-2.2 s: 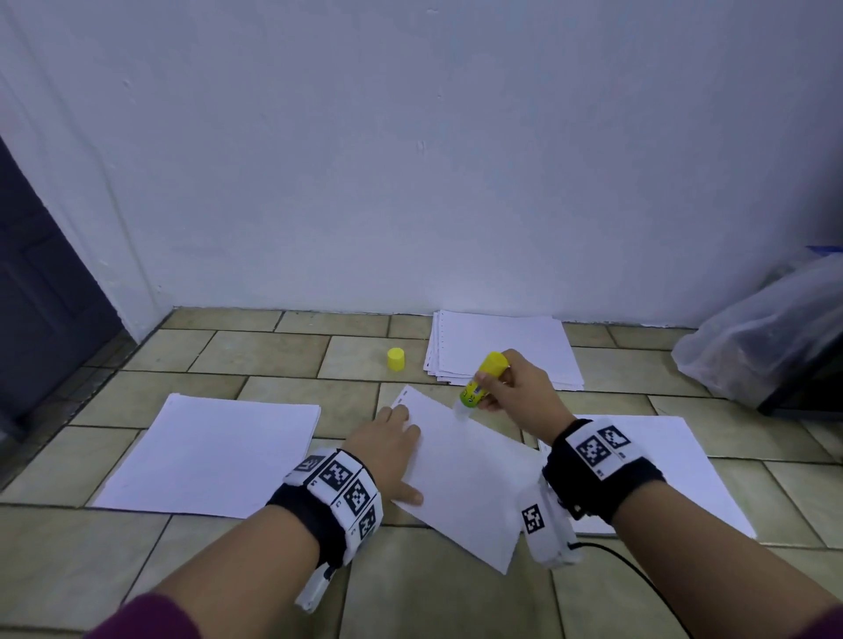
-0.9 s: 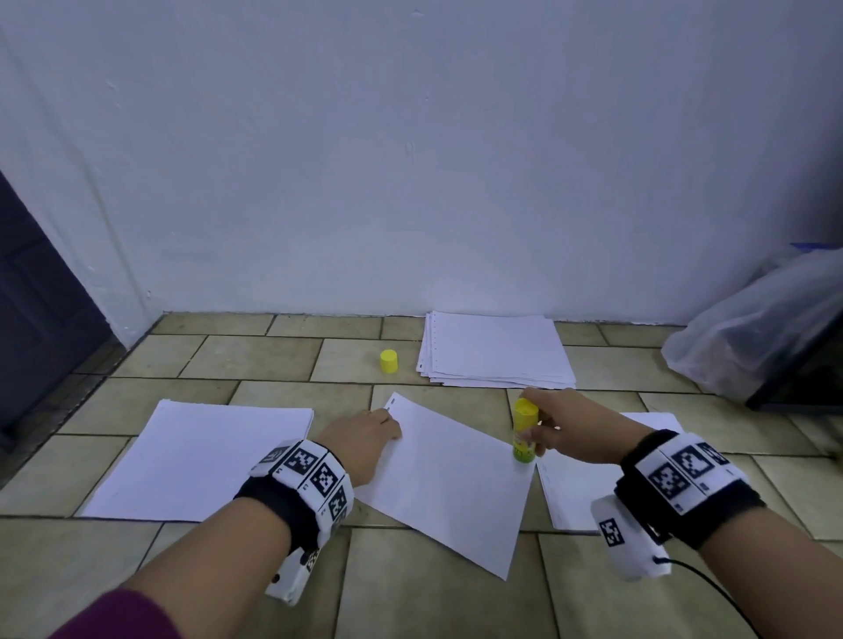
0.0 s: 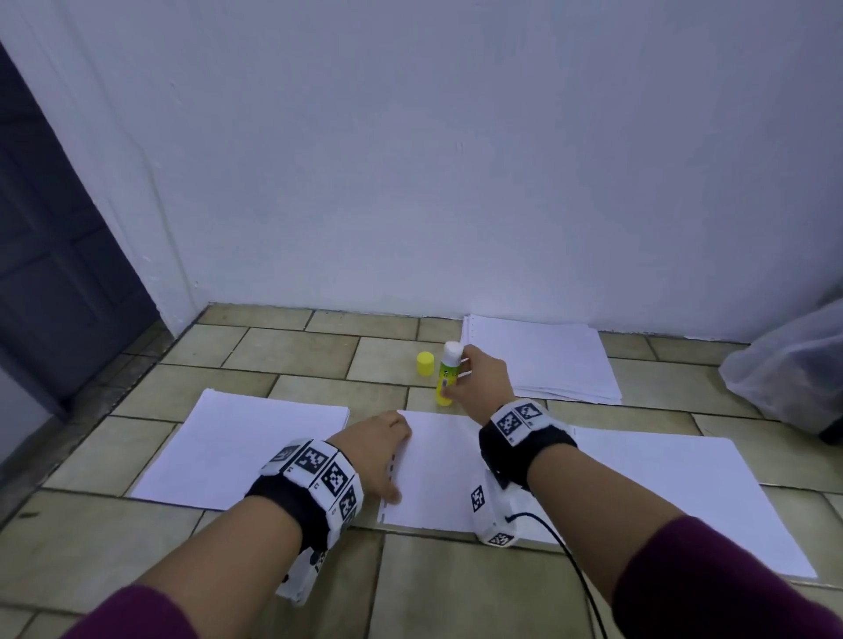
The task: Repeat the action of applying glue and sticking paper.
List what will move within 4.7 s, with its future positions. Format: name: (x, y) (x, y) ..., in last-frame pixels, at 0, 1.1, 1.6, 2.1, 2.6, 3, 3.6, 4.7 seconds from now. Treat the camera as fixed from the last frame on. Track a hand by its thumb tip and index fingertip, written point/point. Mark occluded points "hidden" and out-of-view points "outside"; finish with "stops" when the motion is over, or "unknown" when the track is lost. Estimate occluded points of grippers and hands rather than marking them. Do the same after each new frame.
white perforated paper sheet: (454, 472) (474, 475) (477, 468) (522, 438) (525, 443) (529, 443) (528, 439) hidden
white perforated paper sheet: (685, 487) (697, 500) (640, 431) (459, 474) (457, 469) (464, 467) (484, 478) (490, 482)
left hand: (404, 493)/(413, 425) (403, 492)/(412, 423) (411, 491)/(414, 427) (413, 494)/(414, 425) (413, 494)/(414, 428) (411, 490)/(415, 431) (399, 493)/(403, 429) (402, 487)/(395, 431)
right hand: (445, 385)/(449, 360) (612, 526)/(637, 476) (610, 433)/(620, 441) (439, 452)/(448, 437) (431, 459)/(448, 441) (428, 461)/(450, 435) (425, 479)/(440, 449) (440, 503)/(442, 453)

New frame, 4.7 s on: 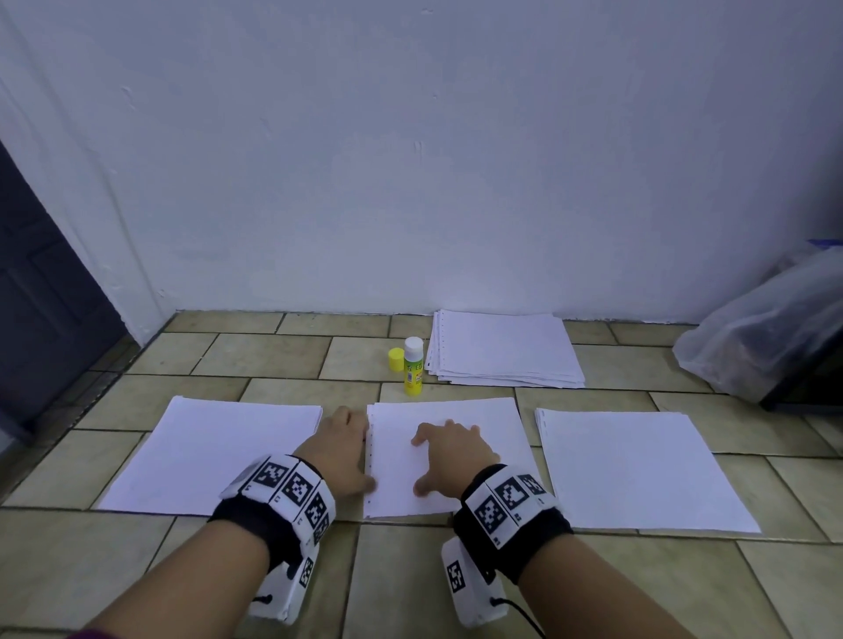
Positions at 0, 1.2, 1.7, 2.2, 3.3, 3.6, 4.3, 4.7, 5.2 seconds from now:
white perforated paper sheet: (445, 457) (442, 470) (424, 527) (438, 506) (448, 469) (441, 474) (428, 519) (426, 514) (437, 504)
left hand: (377, 479)/(369, 426) (398, 473)/(368, 436) (411, 485)/(407, 452) (394, 479)/(383, 419) (372, 501)/(376, 421) (376, 497)/(369, 418) (419, 493)/(427, 440) (410, 483)/(411, 429) (409, 488)/(405, 424)
right hand: (414, 492)/(415, 444) (470, 466)/(486, 416) (416, 488)/(420, 445) (447, 457)/(420, 414) (378, 490)/(385, 426) (401, 479)/(393, 425) (465, 497)/(456, 444) (419, 477)/(412, 428) (486, 476)/(473, 428)

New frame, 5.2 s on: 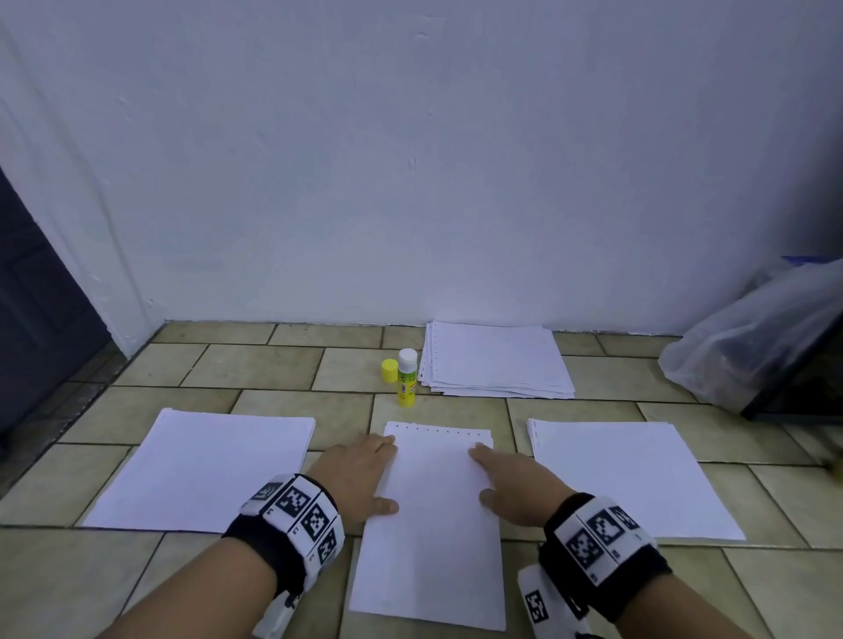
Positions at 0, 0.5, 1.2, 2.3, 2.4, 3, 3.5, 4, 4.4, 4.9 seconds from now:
white perforated paper sheet: (432, 516) (432, 528) (437, 489) (526, 332) (509, 336) (493, 352) (496, 359) stops
white perforated paper sheet: (204, 468) (204, 468) (204, 468) (204, 468) (204, 468) (204, 468) (204, 468) (218, 470) (381, 470) (383, 473)
left hand: (403, 500)/(399, 435) (385, 511)/(384, 451) (387, 500)/(370, 429) (369, 492)/(367, 426) (368, 494)/(367, 428) (366, 492)/(369, 427) (308, 488)/(299, 411) (250, 489)/(251, 475) (425, 520)/(398, 475) (399, 513)/(416, 465)
right hand: (479, 487)/(466, 439) (447, 552)/(437, 461) (462, 523)/(495, 420) (595, 352)/(570, 326) (570, 351)/(546, 331) (533, 372)/(544, 345) (545, 498)/(546, 424) (549, 501)/(549, 451) (513, 433)/(522, 427) (401, 387)/(413, 369)

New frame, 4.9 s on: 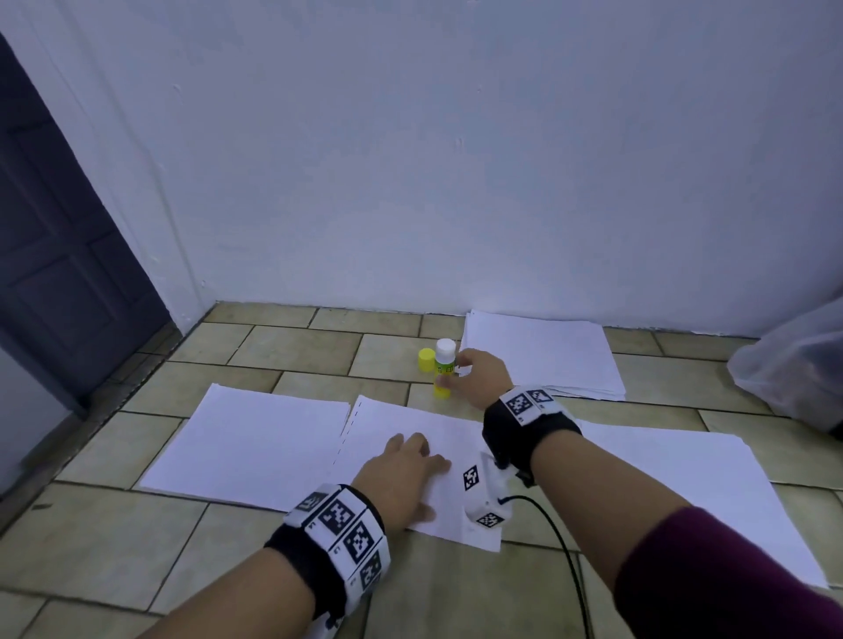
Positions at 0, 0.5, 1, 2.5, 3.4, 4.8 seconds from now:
yellow glue stick: (444, 369) (527, 373) (517, 380) (525, 378) stops
white perforated paper sheet: (415, 468) (436, 465) (438, 469) (434, 466) (427, 485) (429, 482)
left hand: (430, 507)/(449, 459) (450, 531)/(460, 448) (451, 529)/(466, 456) (437, 460)/(426, 431) (360, 453)/(354, 452) (354, 441)/(352, 447)
right hand: (437, 378)/(450, 361) (511, 373)/(524, 356) (509, 380)/(522, 366) (471, 489)/(467, 488) (479, 491)/(529, 449) (515, 460)/(506, 444)

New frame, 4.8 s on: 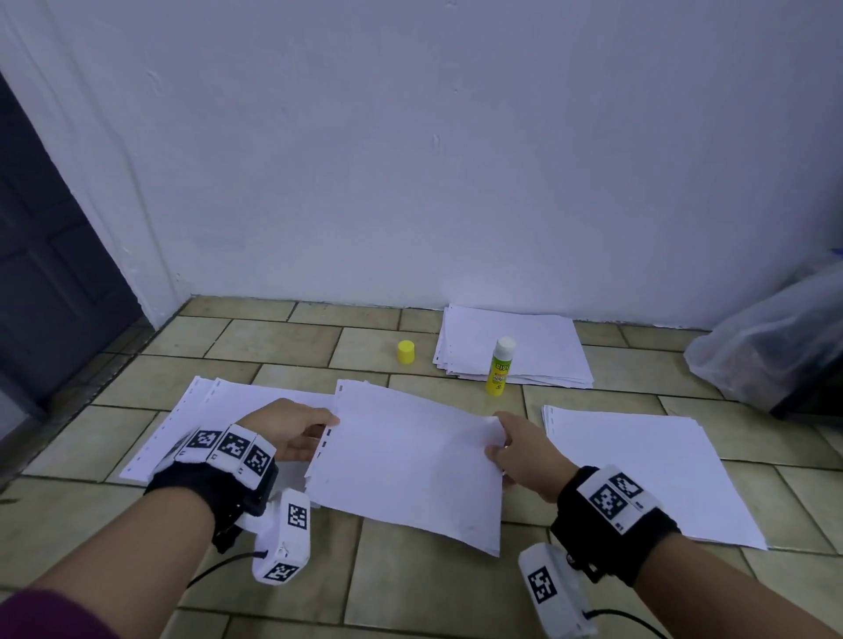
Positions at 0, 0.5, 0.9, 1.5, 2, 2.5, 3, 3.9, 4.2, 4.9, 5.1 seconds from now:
yellow glue stick: (501, 366) (501, 366) (501, 366) (501, 366) (501, 366) (501, 366) (498, 366) (527, 418) (513, 384) (478, 406) (511, 449)
white perforated paper sheet: (408, 461) (411, 436) (445, 450) (458, 462) (450, 462) (445, 473) (436, 470) (432, 477) (422, 489) (446, 483) (448, 483)
white perforated paper sheet: hidden (339, 410) (296, 440) (304, 445) (276, 440) (253, 428) stops
left hand: (335, 429)/(333, 435) (321, 428)/(323, 425) (223, 407)/(244, 402) (283, 428)/(238, 397) (318, 432)/(287, 391) (424, 481)/(444, 425) (431, 505)/(449, 428) (420, 482)/(452, 434) (434, 496)/(426, 428) (427, 485)/(439, 426) (423, 480)/(440, 427)
right hand: (491, 443)/(482, 430) (507, 451)/(496, 441) (528, 443)/(524, 445) (534, 438)/(533, 426) (515, 434)/(522, 409) (497, 391)/(516, 359) (489, 374)/(491, 359) (518, 426)/(525, 401) (508, 376)/(517, 370) (475, 414)/(465, 398) (505, 456)/(494, 437)

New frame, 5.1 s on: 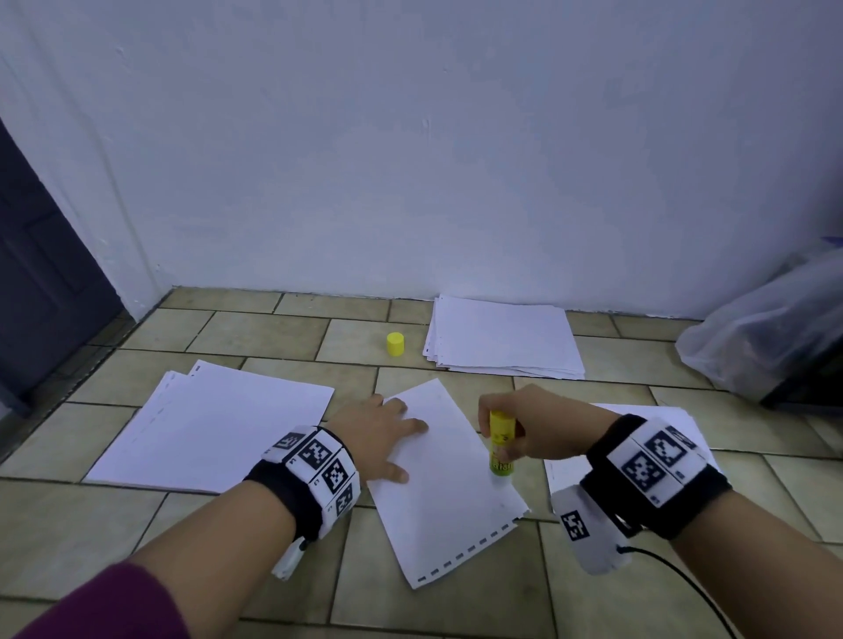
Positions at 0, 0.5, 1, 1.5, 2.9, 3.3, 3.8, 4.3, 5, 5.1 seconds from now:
yellow glue stick: (502, 444) (510, 390) (469, 374) (500, 451) (499, 448) (521, 375) (405, 335) (397, 352) stops
white perforated paper sheet: (439, 478) (423, 472) (418, 478) (419, 482) (441, 495) (440, 461) (430, 457) (416, 457) (443, 453) (443, 452)
white perforated paper sheet: (619, 455) (619, 455) (619, 455) (619, 455) (619, 455) (619, 455) (619, 455) (619, 455) (619, 455) (637, 459)
left hand: (413, 475)/(430, 421) (413, 476)/(440, 436) (412, 475)/(434, 429) (405, 477)/(429, 433) (404, 462)/(413, 412) (382, 468)/(381, 415) (378, 483)/(380, 419) (379, 479)/(380, 411) stops
right hand: (496, 451)/(484, 432) (506, 384)/(516, 373) (461, 378)/(469, 357) (491, 455)/(489, 429) (496, 458)/(484, 433) (527, 369)/(533, 368) (406, 336)/(400, 331) (393, 362)/(400, 344) (543, 481)/(577, 418) (553, 473)/(581, 421)

